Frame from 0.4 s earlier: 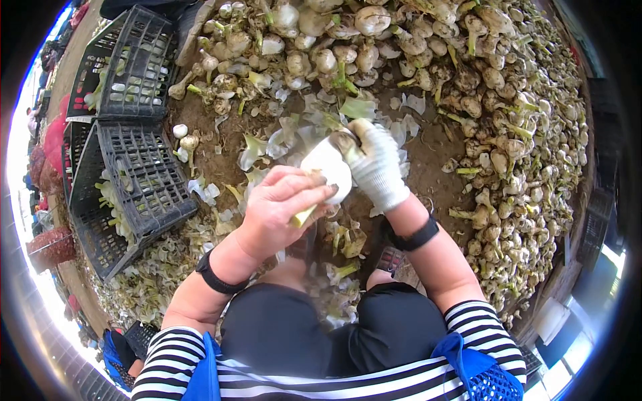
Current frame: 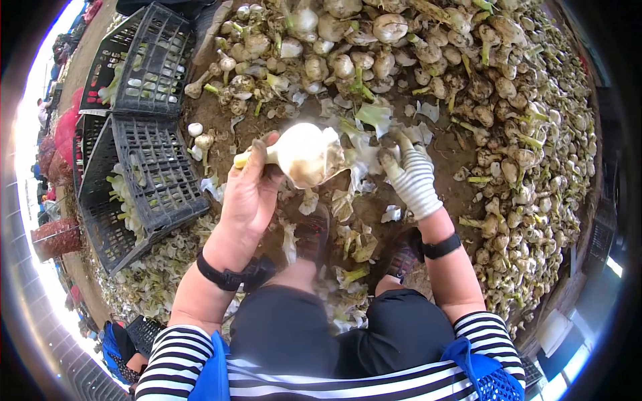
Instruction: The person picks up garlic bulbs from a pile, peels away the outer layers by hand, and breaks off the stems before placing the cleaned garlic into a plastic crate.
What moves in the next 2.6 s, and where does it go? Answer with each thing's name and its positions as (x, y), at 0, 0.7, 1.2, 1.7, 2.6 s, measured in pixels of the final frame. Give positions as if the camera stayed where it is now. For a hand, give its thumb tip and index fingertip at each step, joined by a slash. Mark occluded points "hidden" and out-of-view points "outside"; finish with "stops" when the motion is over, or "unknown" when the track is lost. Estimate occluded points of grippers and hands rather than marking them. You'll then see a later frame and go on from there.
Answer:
white garlic bulb with stem: (303, 154) (257, 140) (207, 109) hidden hidden
dirty brown garlic bulb: hidden hidden hidden (224, 83) (321, 161)
bunch of loose garlic peels: (367, 128) (367, 128) (367, 128) (323, 145) hidden
left hand: (260, 145)/(276, 136) (224, 128)/(241, 125) (180, 98)/(195, 89) (199, 73)/(215, 69) (336, 183)/(327, 140)
right hand: (383, 160)/(390, 137) (354, 192)/(354, 174) (301, 239)/(298, 237) (310, 186)/(307, 174) (337, 157)/(331, 119)

